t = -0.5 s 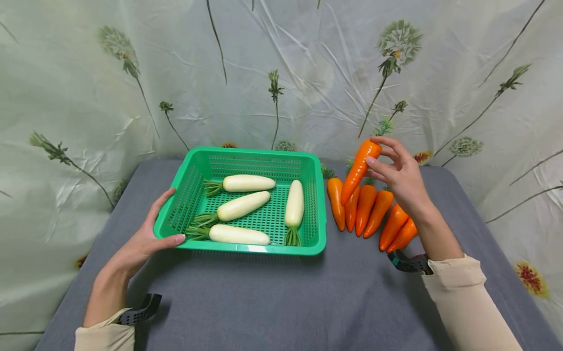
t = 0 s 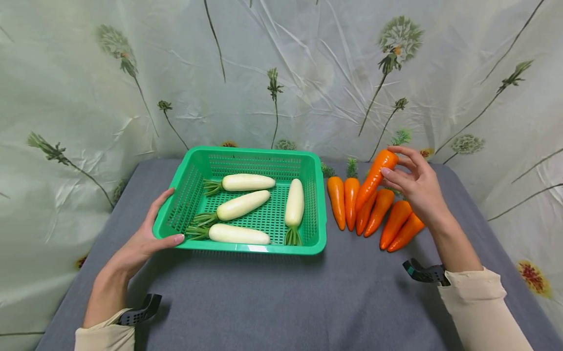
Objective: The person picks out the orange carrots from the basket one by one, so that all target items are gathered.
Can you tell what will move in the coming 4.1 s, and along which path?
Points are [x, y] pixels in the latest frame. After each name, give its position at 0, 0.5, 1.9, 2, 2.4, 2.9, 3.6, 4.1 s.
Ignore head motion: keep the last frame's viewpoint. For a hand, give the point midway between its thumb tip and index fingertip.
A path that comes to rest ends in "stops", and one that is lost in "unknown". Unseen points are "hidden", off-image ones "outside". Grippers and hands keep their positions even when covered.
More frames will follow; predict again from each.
orange carrot: [376, 176] [390, 192] [424, 228] [424, 230] [424, 234] stops
right hand: [385, 159] [401, 174] [437, 218] [437, 220] [436, 225] [432, 227] [439, 227] [438, 215]

